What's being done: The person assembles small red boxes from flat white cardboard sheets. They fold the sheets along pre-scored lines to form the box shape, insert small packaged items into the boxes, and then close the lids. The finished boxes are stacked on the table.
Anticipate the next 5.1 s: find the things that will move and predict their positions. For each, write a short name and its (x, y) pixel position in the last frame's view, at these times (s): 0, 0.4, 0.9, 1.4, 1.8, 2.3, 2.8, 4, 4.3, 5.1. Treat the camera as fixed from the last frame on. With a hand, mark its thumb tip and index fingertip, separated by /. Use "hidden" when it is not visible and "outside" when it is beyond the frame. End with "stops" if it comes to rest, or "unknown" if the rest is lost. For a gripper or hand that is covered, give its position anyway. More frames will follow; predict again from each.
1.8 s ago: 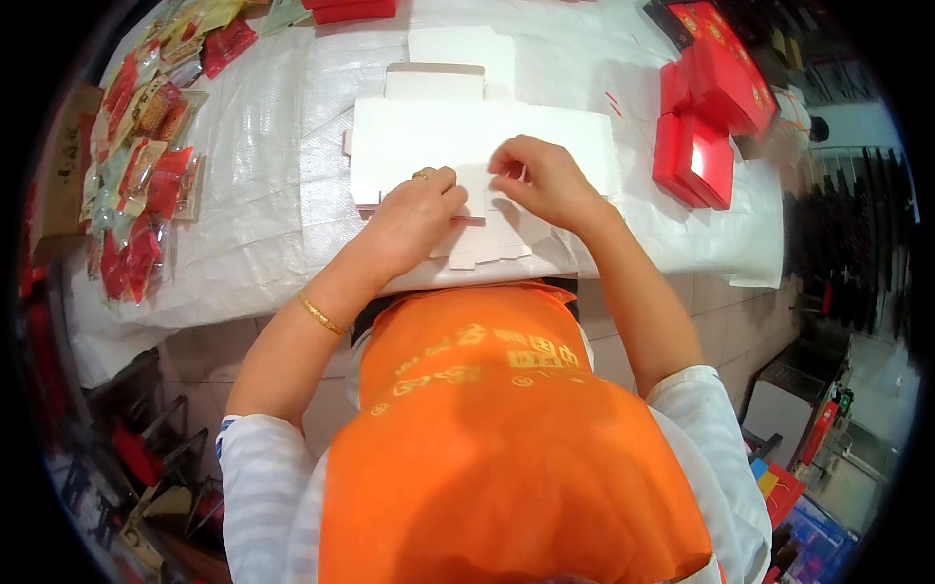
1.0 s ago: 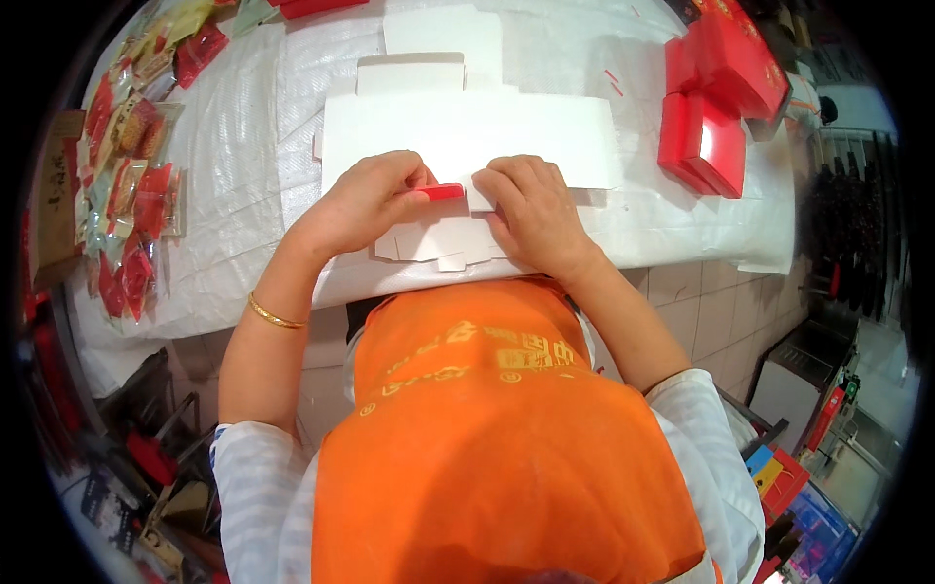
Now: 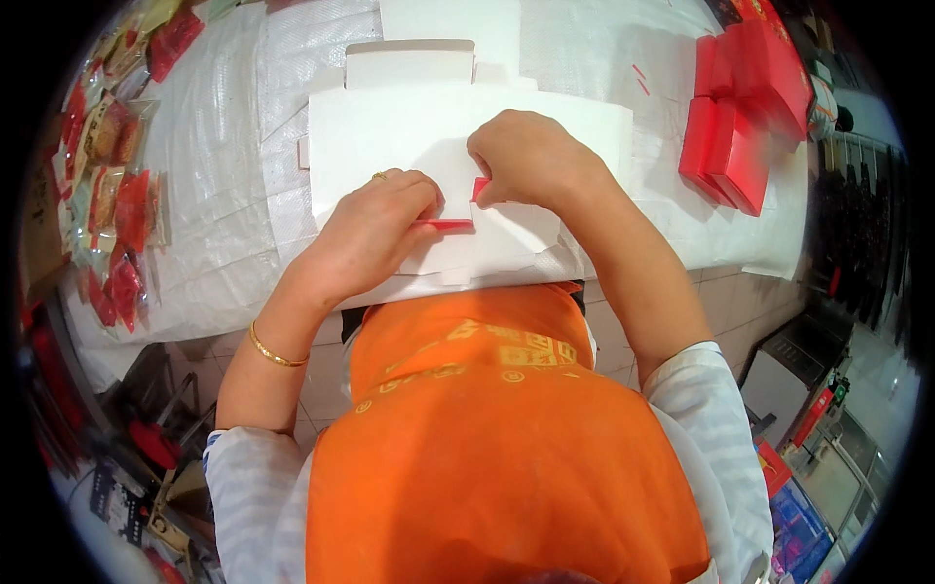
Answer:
red folding box with white inside: (456, 150) (453, 147) (451, 148) (461, 151) (463, 147) (467, 143) (479, 104) (451, 119) (443, 127) (446, 133)
stack of flat white box blanks: (456, 153) (453, 149) (453, 147) (463, 152) (464, 149) (469, 145) (479, 106) (452, 121) (444, 128) (447, 134)
left hand: (426, 230)/(424, 215) (433, 237)/(437, 221) (330, 231)/(346, 203) (375, 250)/(375, 235) (381, 242)/(371, 238) (365, 222)/(360, 215) (338, 40)/(337, 17) (352, 214)/(360, 191) (329, 201)/(356, 189) (341, 234)/(359, 190)
right hand: (494, 198)/(504, 176) (499, 199)/(506, 170) (500, 177)/(500, 175) (429, 257)/(415, 229) (390, 249)/(399, 227) (446, 149)/(444, 131) (565, 150)/(576, 143) (497, 184)/(457, 144) (489, 219)/(456, 155) (460, 255)/(439, 183)

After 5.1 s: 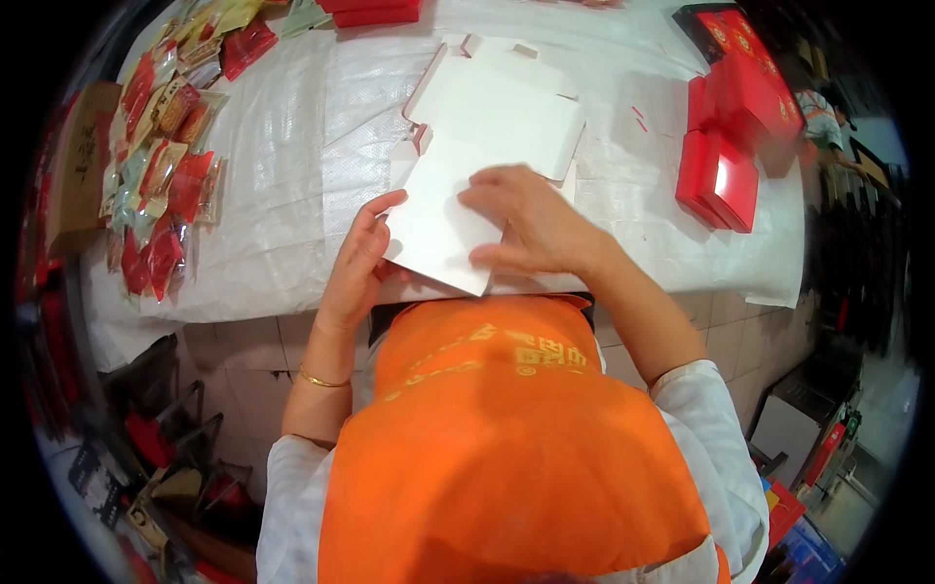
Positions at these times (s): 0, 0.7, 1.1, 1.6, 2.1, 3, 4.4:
red folding box with white inside: (479, 155) (479, 155) (479, 157) (479, 157) (491, 143) (503, 194) (479, 236)
stack of flat white box blanks: (479, 158) (479, 158) (479, 160) (480, 160) (490, 146) (487, 134) (487, 134)
left hand: (387, 226)/(403, 197) (432, 243)/(423, 186) (435, 243)/(423, 188) (436, 250)/(420, 187) (443, 258)/(416, 191) (475, 220)/(496, 175) (452, 231)/(455, 228)
right hand: (485, 260)/(471, 198) (452, 280)/(451, 209) (454, 275)/(451, 211) (455, 270)/(452, 211) (474, 256)/(475, 241) (536, 211)/(535, 180) (480, 161)/(481, 153)

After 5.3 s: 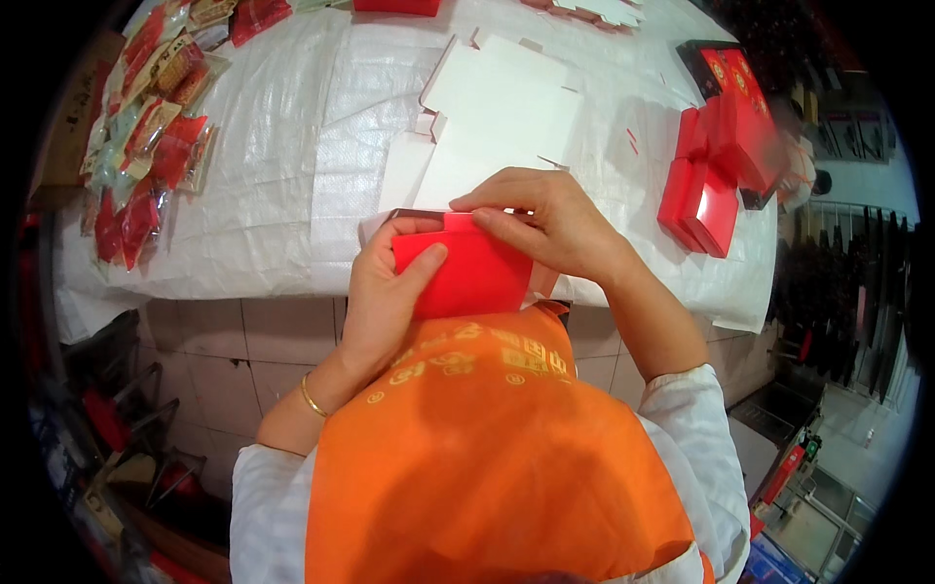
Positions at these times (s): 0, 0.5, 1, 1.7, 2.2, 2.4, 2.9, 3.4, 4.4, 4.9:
red folding box with white inside: (462, 263) (460, 269) (463, 270) (463, 265) (462, 263) (464, 262) (463, 263) (466, 264) (469, 202) (487, 215)
left hand: (440, 246)/(438, 228) (435, 252)/(432, 232) (413, 244)/(429, 228) (402, 237)/(434, 226) (400, 233)/(430, 220) (399, 235)/(424, 219) (397, 232)/(424, 214) (399, 234)/(424, 213) (378, 188)/(351, 141) (419, 157)/(424, 141)
right hand: (483, 215)/(464, 206) (484, 225)/(465, 214) (489, 229)/(472, 221) (491, 226)/(470, 223) (491, 229)/(467, 223) (495, 229)/(470, 224) (494, 236)/(461, 229) (496, 238)/(461, 236) (525, 194)/(527, 113) (546, 170)/(537, 149)

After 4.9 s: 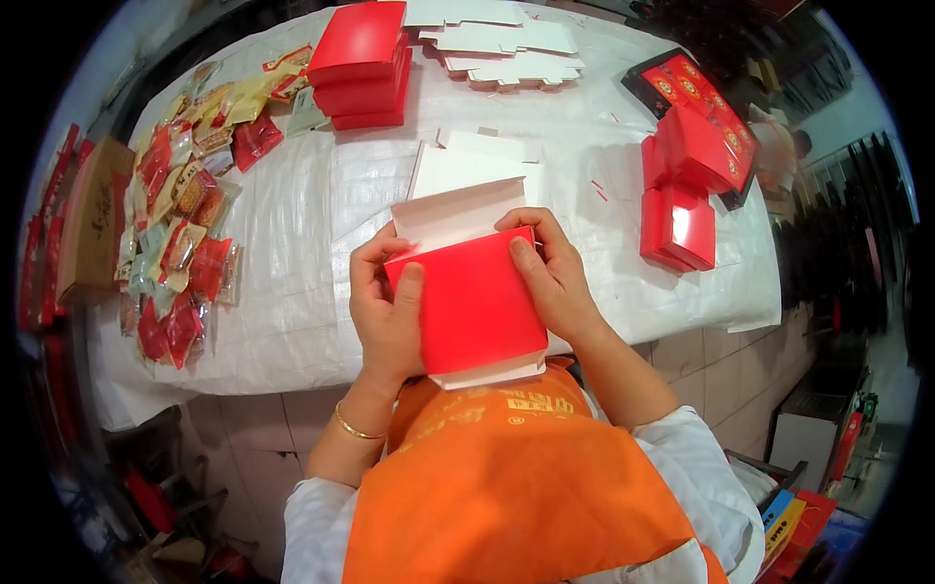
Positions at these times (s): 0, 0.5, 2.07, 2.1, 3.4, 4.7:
red folding box with white inside: (470, 296) (479, 328) (491, 347) (489, 348) (295, 394) (342, 295)
mooncake in red and clear wrapper: (213, 270) (213, 270) (213, 270) (213, 270) (216, 278) (354, 292)
left hand: (407, 262)/(409, 247) (401, 273)/(420, 275) (453, 311)/(468, 304) (455, 310)/(469, 304) (264, 409)/(270, 380) (301, 324)/(301, 293)
right hand: (510, 248)/(501, 231) (525, 256)/(512, 233) (540, 320)/(517, 310) (539, 322)/(516, 310) (230, 283)/(201, 285) (329, 243)/(355, 221)

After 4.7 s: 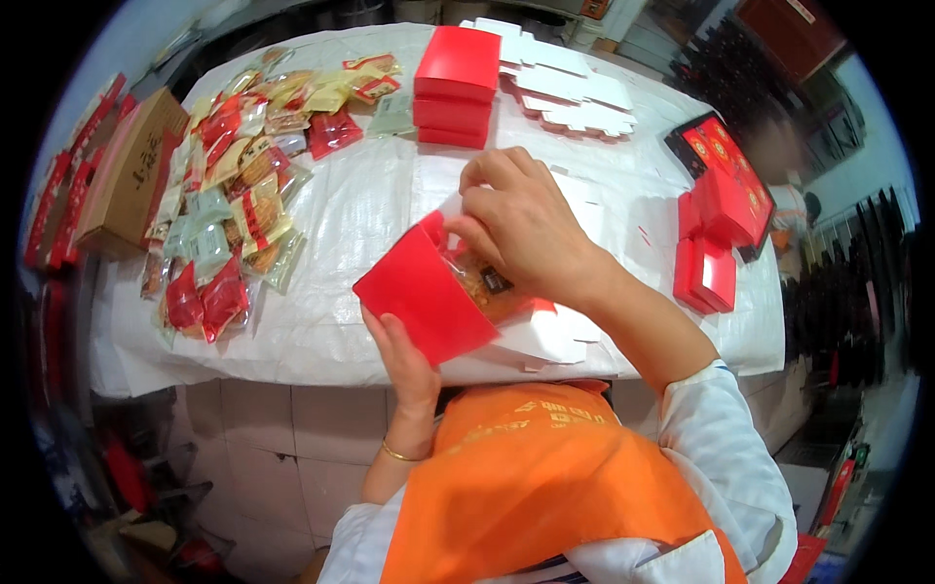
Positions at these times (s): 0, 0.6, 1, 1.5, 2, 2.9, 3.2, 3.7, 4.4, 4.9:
red folding box with white inside: (434, 289) (499, 257) (560, 338) (570, 377) (581, 382) (563, 378) (563, 372) (564, 372) stops
mooncake in red and clear wrapper: (482, 279) (570, 311) (617, 329) (662, 347) (642, 357) hidden hidden hidden hidden hidden
left hand: (379, 313)/(370, 286) (444, 296)/(420, 267) (499, 333)/(479, 285) (501, 387)/(512, 361) (529, 380)/(517, 373) (513, 357)/(506, 319) (535, 339)/(532, 299) (519, 339)/(538, 325) (527, 338)/(548, 327) (531, 342)/(553, 328)
right hand: (449, 234)/(476, 219) (567, 295)/(619, 219) (605, 312)/(623, 269) (614, 363)/(616, 334) (632, 366)/(621, 353) (608, 349)/(598, 313) (601, 339)/(581, 301) (610, 340)/(587, 322) (613, 348)/(588, 334) (620, 355)/(588, 338)

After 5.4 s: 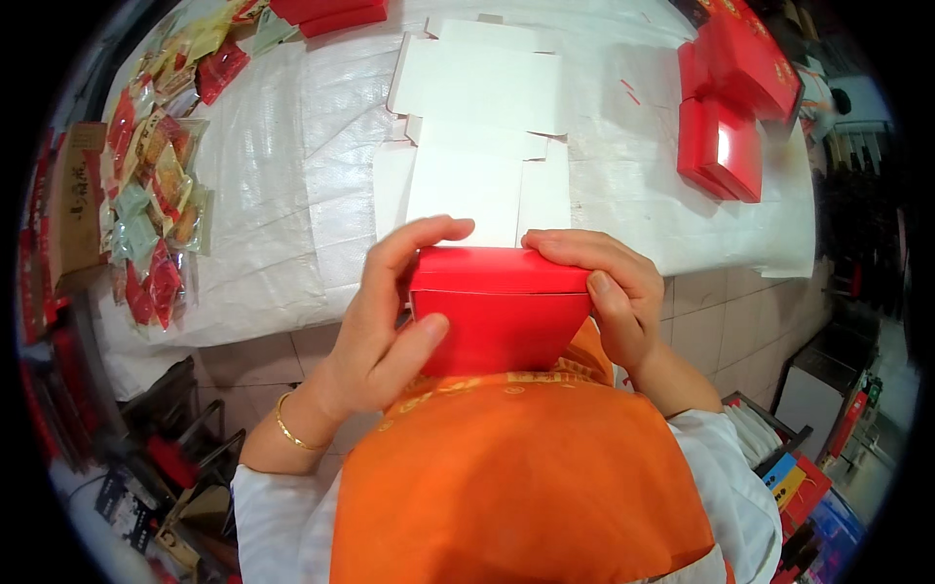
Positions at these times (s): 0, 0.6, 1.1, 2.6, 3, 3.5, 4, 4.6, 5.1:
red folding box with white inside: (497, 308) (504, 311) (490, 316) (512, 274) (734, 162) (746, 147) (739, 139) stops
left hand: (434, 318)/(443, 218) (445, 315)/(445, 218) (416, 306)/(435, 219) (481, 220)/(485, 205) (720, 141)/(693, 99) (748, 163)/(712, 105) (417, 219)/(430, 192) (434, 272)/(442, 257) (439, 244)/(433, 241)
right hand: (593, 275)/(543, 249) (582, 293)/(545, 269) (576, 293)/(489, 279) (564, 266)/(583, 205) (762, 166)/(762, 147) (774, 178)/(764, 160) (588, 226)/(589, 213) (499, 271)/(495, 263) (499, 251)/(506, 250)

